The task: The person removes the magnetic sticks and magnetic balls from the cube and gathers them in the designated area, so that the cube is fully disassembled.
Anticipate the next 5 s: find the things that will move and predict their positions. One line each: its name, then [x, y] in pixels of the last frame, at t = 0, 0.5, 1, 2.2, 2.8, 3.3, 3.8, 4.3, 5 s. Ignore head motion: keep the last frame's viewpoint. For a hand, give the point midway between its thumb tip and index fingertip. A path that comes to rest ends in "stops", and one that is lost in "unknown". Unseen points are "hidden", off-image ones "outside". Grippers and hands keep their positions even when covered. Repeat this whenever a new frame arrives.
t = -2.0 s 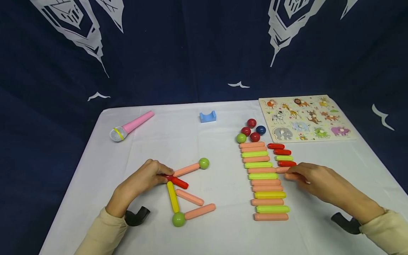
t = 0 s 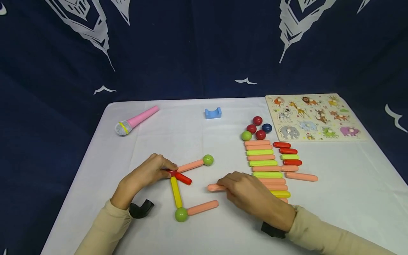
long pink magnetic stick: [222, 187] [289, 182] [306, 186] stops
short red magnetic stick: [184, 178] [184, 178] [184, 178] [184, 178] [182, 179] [235, 169] [302, 143] stops
right hand: [227, 189] [292, 187] [310, 188] [197, 183] [189, 181] [240, 171] [306, 146] [306, 145] [221, 195]

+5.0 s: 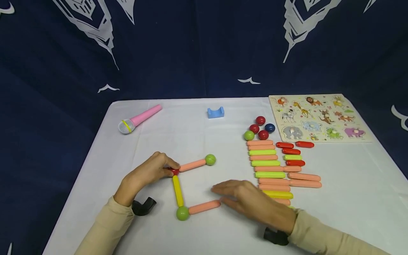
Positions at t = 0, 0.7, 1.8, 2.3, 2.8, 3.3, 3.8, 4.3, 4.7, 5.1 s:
long pink magnetic stick: [205, 207] hidden hidden hidden [320, 167] [325, 169] stops
green magnetic ball: [210, 159] [210, 159] [210, 159] [210, 159] [210, 159] [210, 159] [211, 168] [226, 168] [265, 126] [273, 116]
right hand: [223, 195] [196, 213] [262, 181] [319, 168] [313, 164] [230, 164] [213, 169] [229, 167] [266, 127] [275, 117]

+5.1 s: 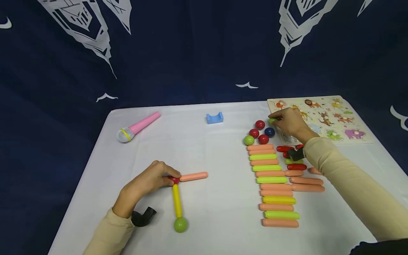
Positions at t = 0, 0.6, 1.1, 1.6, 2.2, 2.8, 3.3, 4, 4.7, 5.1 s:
long pink magnetic stick: [194, 176] [194, 176] [192, 178] [202, 180] [281, 170] [325, 162] stops
green magnetic ball: [181, 225] [181, 225] [181, 225] [181, 225] [203, 210] [212, 188] [212, 183] [213, 183] [238, 177] [294, 157]
long yellow magnetic stick: [177, 200] [177, 200] [177, 200] [177, 200] [187, 195] [192, 186] stops
right hand: [275, 120] [262, 121] [197, 178] [201, 182] [283, 172] [328, 162] [307, 158] [213, 184] [238, 177] [294, 158]

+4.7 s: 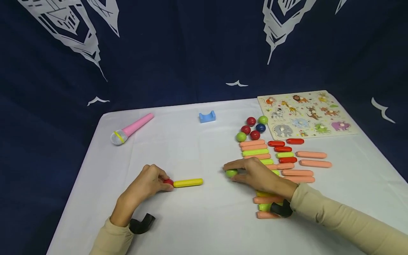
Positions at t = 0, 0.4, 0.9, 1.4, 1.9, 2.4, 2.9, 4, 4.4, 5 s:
green magnetic ball: [231, 172] [284, 150] [304, 145] stops
long yellow magnetic stick: [188, 183] [188, 183] [188, 183] [188, 183] [188, 183] [187, 184] [237, 180] [318, 167] [317, 167] hidden
red magnetic ball: [168, 183] [169, 184] [169, 184] [168, 184] [168, 184] [168, 184] [169, 185] [169, 184] [195, 155] hidden
left hand: [176, 186] [176, 187] [176, 187] [176, 186] [176, 186] [176, 186] [175, 186] [176, 187] [202, 156] unknown
right hand: [232, 173] [284, 152] [306, 146] [295, 145] [201, 179] [194, 183] [242, 179] [325, 169] [326, 169] unknown

